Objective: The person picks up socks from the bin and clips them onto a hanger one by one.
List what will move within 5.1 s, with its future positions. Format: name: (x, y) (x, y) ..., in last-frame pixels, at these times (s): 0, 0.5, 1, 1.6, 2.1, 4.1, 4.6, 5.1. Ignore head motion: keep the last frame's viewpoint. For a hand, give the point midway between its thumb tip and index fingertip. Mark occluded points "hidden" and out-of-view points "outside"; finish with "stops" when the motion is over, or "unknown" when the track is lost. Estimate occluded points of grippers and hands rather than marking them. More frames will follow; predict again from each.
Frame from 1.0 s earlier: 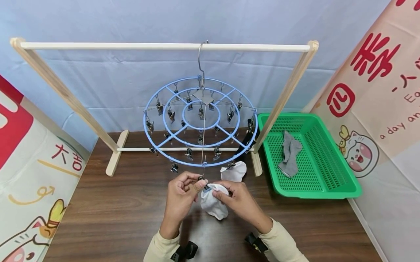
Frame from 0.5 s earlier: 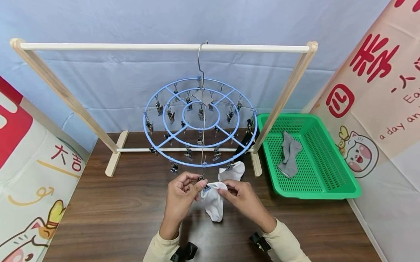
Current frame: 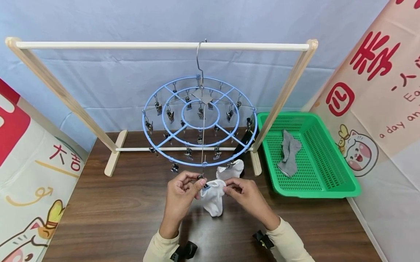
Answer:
white sock: (213, 197) (210, 194) (211, 193) (211, 193) hidden (208, 190) (209, 191) (202, 193)
gray sock: (287, 162) (287, 162) (287, 162) (287, 162) (287, 162) (281, 162) (280, 160) (279, 156)
right hand: (228, 187) (260, 163) (285, 144) (291, 134) (293, 135) (290, 165) (287, 169) unknown

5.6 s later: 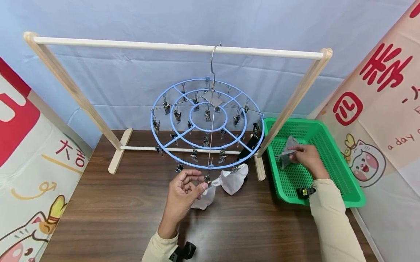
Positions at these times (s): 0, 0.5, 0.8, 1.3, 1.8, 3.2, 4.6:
white sock: (205, 196) (243, 183) stops
gray sock: (287, 156) (289, 151) (291, 149) (294, 147) (294, 149) (258, 194) (220, 203)
left hand: (209, 179) (204, 180) (190, 174) (178, 170) (186, 168) (195, 177) (203, 182)
right hand: (295, 150) (299, 143) (305, 141) (309, 138) (312, 138) (256, 183) (225, 196)

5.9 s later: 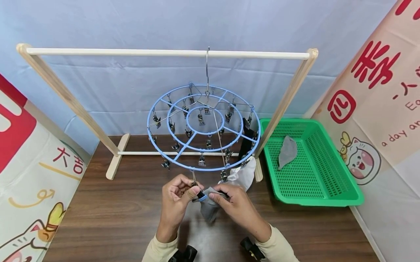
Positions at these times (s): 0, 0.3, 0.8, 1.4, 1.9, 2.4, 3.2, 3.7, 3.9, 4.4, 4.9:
gray sock: (209, 205) (209, 206) (206, 207) (204, 207) (204, 207) (204, 206) (202, 206) (201, 206) (201, 206) (200, 206) (197, 205)
right hand: (214, 195) (214, 195) (212, 196) (214, 196) (252, 175) (278, 155) (285, 144) (282, 147) (281, 151) (282, 161) unknown

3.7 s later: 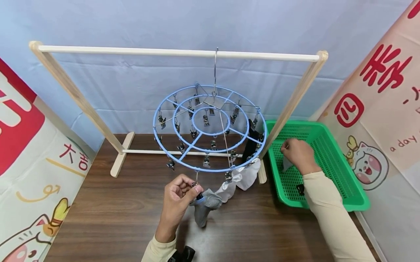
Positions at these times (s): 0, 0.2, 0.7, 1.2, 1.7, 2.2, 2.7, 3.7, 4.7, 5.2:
gray sock: (205, 207) (205, 207) (204, 207) (201, 205) (201, 205) (203, 196) (205, 189) (198, 191) stops
gray sock: (287, 162) (287, 162) (293, 150) (291, 152) (288, 155) (286, 158) (289, 157) (290, 157) (271, 180) (253, 194)
left hand: (203, 186) (203, 187) (202, 186) (204, 187) (205, 188) (205, 185) (205, 182) (195, 179) (169, 164) (176, 165)
right hand: (287, 149) (286, 153) (286, 163) unknown

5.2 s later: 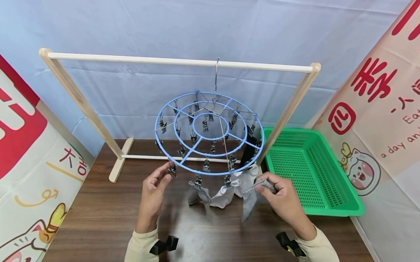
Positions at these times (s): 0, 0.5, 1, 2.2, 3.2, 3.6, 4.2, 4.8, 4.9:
gray sock: (252, 196) (230, 206) (213, 208) (199, 207) (194, 206) stops
left hand: (176, 168) (177, 170) (177, 170) (178, 173) (180, 175) (183, 177) (186, 179) stops
right hand: (260, 185) (237, 197) (222, 201) (204, 197) (199, 196) (199, 195) (196, 197) stops

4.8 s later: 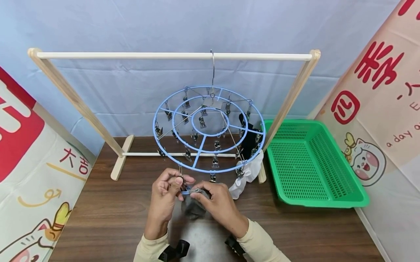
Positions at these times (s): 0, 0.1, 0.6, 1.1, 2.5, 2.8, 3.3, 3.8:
gray sock: (194, 203) (194, 202) (193, 202) (193, 203) (194, 203) (193, 202) (188, 198) (187, 195)
right hand: (196, 193) (196, 193) (197, 192) (197, 192) (197, 192) (199, 193) (202, 194) (209, 192)

